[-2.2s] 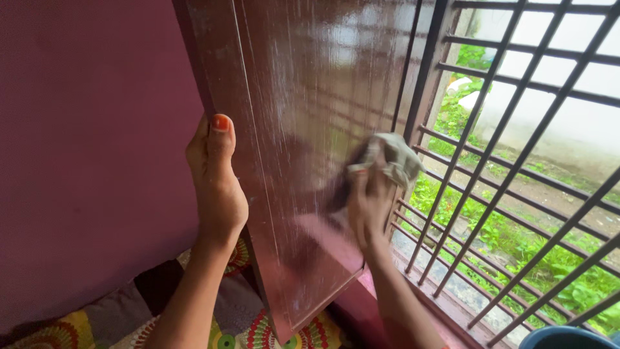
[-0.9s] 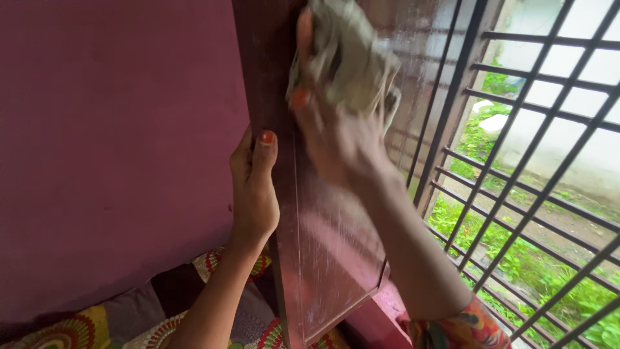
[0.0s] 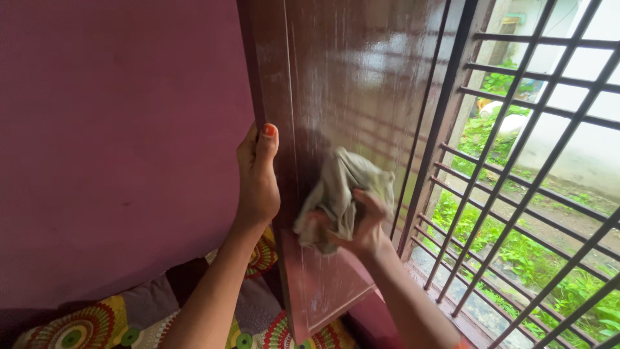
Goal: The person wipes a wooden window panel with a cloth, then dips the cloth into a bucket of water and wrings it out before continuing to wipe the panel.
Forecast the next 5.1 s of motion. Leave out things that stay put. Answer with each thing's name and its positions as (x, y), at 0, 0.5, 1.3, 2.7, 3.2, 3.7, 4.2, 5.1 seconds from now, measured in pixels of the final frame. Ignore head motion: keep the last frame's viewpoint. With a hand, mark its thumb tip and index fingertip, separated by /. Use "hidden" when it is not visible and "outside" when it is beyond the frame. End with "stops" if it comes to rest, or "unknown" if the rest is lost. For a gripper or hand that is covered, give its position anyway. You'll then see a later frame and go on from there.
grey-green cloth: (344, 194) (320, 165) (409, 142) (333, 225) (307, 196) (323, 169) (318, 231) (319, 268)
brown wooden window panel: (347, 150) (341, 149) (344, 148) (340, 159) (346, 162) (356, 161) (355, 161) (338, 165)
left hand: (268, 125)/(265, 157) (265, 127)/(281, 153) (264, 130)/(260, 158) (263, 128)/(261, 157) (265, 139)/(272, 113) (208, 132)/(267, 127) (204, 130)/(255, 123) (249, 168)/(252, 152)
right hand: (321, 213)/(358, 190) (292, 170)/(307, 131) (391, 153)/(402, 129) (304, 245)/(315, 216) (280, 228)/(283, 208) (284, 184)/(290, 166) (290, 242)/(292, 231) (294, 287)/(307, 263)

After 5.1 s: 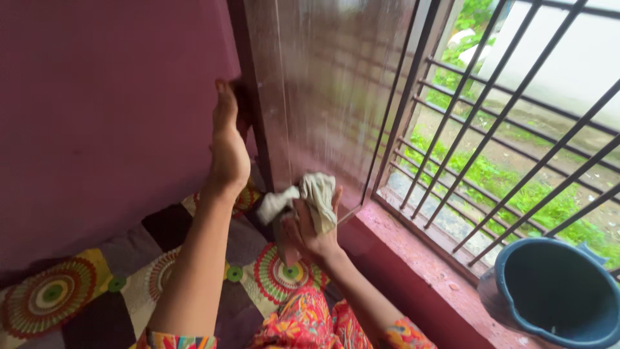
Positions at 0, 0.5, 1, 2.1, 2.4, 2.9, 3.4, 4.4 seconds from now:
grey-green cloth: (310, 199) (302, 109) (354, 190) (383, 148) (400, 121) (374, 206) (307, 248) (338, 189)
brown wooden window panel: (325, 87) (309, 103) (310, 109) (307, 115) (306, 114) (315, 121) (312, 135) (311, 140)
left hand: (224, 94)/(224, 78) (225, 105)/(237, 80) (224, 109)/(245, 86) (219, 119)/(224, 90) (217, 125)/(215, 97) (224, 121)/(215, 93) (228, 115)/(241, 88) (230, 116)/(251, 111)
right hand: (286, 219)/(297, 195) (276, 128)/(290, 92) (341, 187)/(349, 177) (366, 147)/(378, 134) (384, 123)/(395, 108) (361, 197)/(371, 193) (289, 259)/(296, 237) (324, 207)/(329, 185)

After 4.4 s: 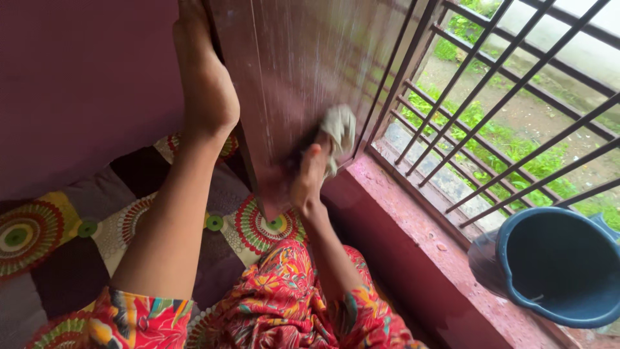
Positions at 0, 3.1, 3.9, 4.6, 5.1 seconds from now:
grey-green cloth: (337, 133) (282, 209) (318, 167) (318, 65) (304, 63)
brown wooden window panel: (305, 63) (289, 88) (304, 43) (300, 27) (291, 24)
left hand: (192, 16)/(225, 15) (194, 27)/(216, 19) outside/(223, 39) (160, 6)/(219, 4) (154, 12)/(212, 6)
right hand: (318, 153)/(328, 128) (254, 221)/(285, 191) (290, 180)/(303, 158) (289, 101)/(307, 68) (271, 83)/(309, 60)

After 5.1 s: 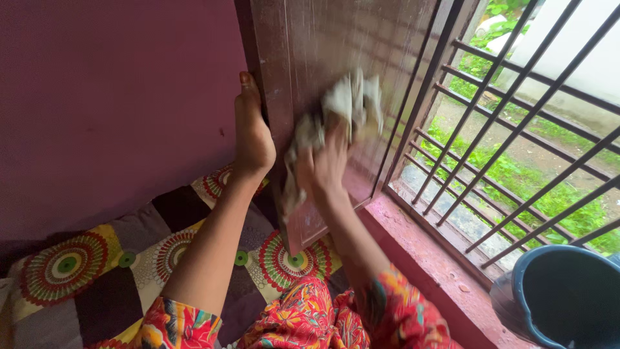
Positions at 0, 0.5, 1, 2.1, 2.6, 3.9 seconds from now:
grey-green cloth: (339, 116) (339, 113) (344, 16) outside outside hidden
brown wooden window panel: (339, 92) (332, 92) (345, 88) (370, 22) (367, 37) (369, 45)
left hand: (244, 85)/(280, 79) (239, 98)/(253, 77) (242, 98)/(278, 104) outside outside outside
right hand: (312, 132)/(343, 114) (305, 151)/(330, 115) (299, 46)/(329, 6) outside outside unknown

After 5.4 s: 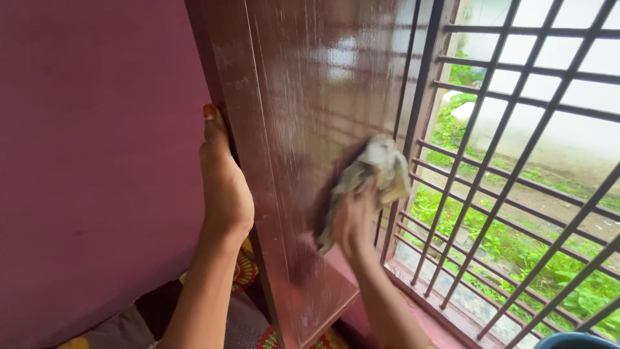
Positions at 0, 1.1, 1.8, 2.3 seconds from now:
grey-green cloth: (373, 174) (322, 194) (381, 211) (315, 164)
brown wooden window panel: (310, 141) (308, 141) (317, 158) (311, 172)
left hand: (206, 114)/(245, 93) (212, 116)/(242, 93) (231, 124)/(244, 160) (237, 174)/(265, 191)
right hand: (350, 187)/(352, 180) (311, 219)/(309, 198) (370, 214)/(366, 210) (280, 203)/(292, 163)

